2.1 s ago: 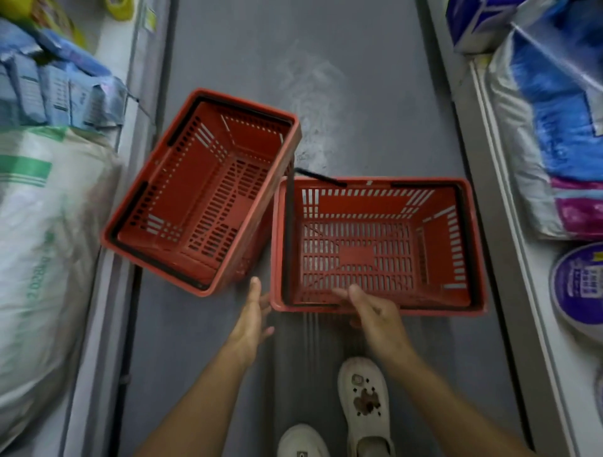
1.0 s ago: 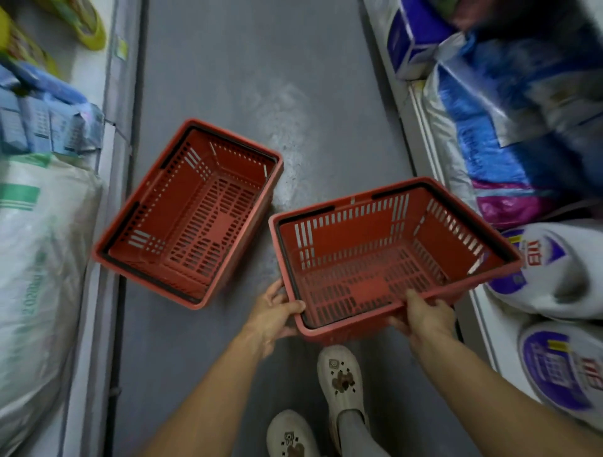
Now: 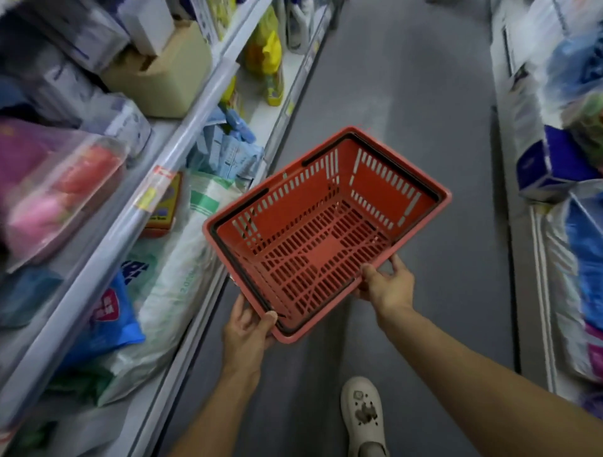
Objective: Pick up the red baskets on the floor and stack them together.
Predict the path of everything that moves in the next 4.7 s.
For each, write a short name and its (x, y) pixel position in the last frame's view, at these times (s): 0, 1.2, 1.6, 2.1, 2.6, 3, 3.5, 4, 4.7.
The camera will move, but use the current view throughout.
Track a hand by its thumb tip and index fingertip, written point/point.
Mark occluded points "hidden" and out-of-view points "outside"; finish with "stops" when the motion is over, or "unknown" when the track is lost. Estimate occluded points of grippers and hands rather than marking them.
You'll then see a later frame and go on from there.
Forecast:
red shopping basket: (325, 236) (328, 263) (326, 275) (335, 272) (373, 322) (483, 359) outside hidden hidden
red shopping basket: (293, 249) (293, 249) (323, 276) (331, 277) (371, 339) (542, 414) hidden hidden hidden
left hand: (274, 316)/(253, 286) (258, 263)/(247, 258) (263, 280)/(263, 256) (272, 285)/(276, 247) (304, 323)/(304, 272) (385, 427)/(390, 302) unknown
right hand: (363, 266)/(386, 253) (332, 314)/(352, 298) (333, 317)/(361, 301) (374, 327)/(394, 292) (458, 424)/(497, 372) outside unknown

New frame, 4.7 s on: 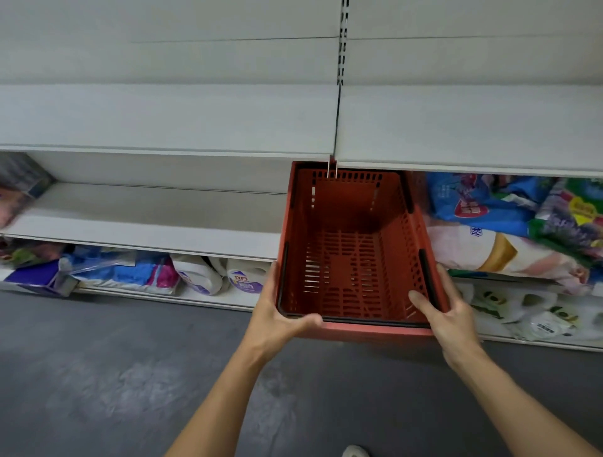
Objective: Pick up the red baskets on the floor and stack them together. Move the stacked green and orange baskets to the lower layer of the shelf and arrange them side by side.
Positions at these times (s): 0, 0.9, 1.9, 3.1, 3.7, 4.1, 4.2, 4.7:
red shopping basket: (356, 250) (358, 225) (354, 231) stops
red shopping basket: (356, 259) (357, 235) hidden hidden (357, 263) stops
left hand: (322, 324)/(290, 260) (322, 271)/(300, 226) outside outside outside unknown
right hand: (409, 296)/(432, 261) (384, 281)/(408, 235) outside outside outside outside outside outside/(238, 419)

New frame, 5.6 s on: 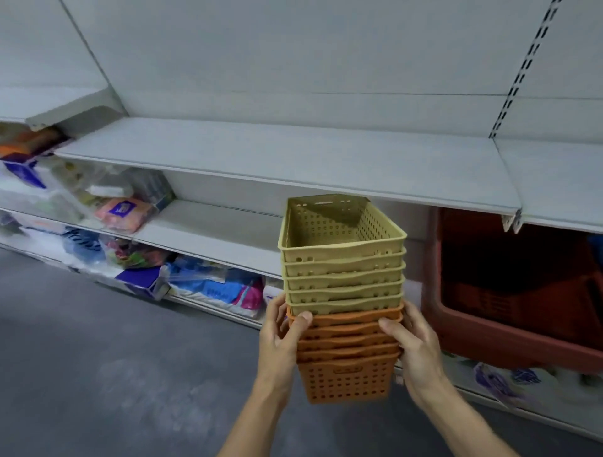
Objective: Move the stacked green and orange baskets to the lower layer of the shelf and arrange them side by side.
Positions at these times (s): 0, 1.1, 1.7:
red shopping basket: (518, 325) (518, 325) (517, 305)
stack of green and orange baskets: (343, 297) (374, 251) (393, 244)
left hand: (314, 318)/(303, 292) (359, 290)/(333, 247) (392, 264)/(384, 254)
right hand: (380, 323)/(381, 298) (385, 317)/(404, 288) (440, 310)/(444, 291)

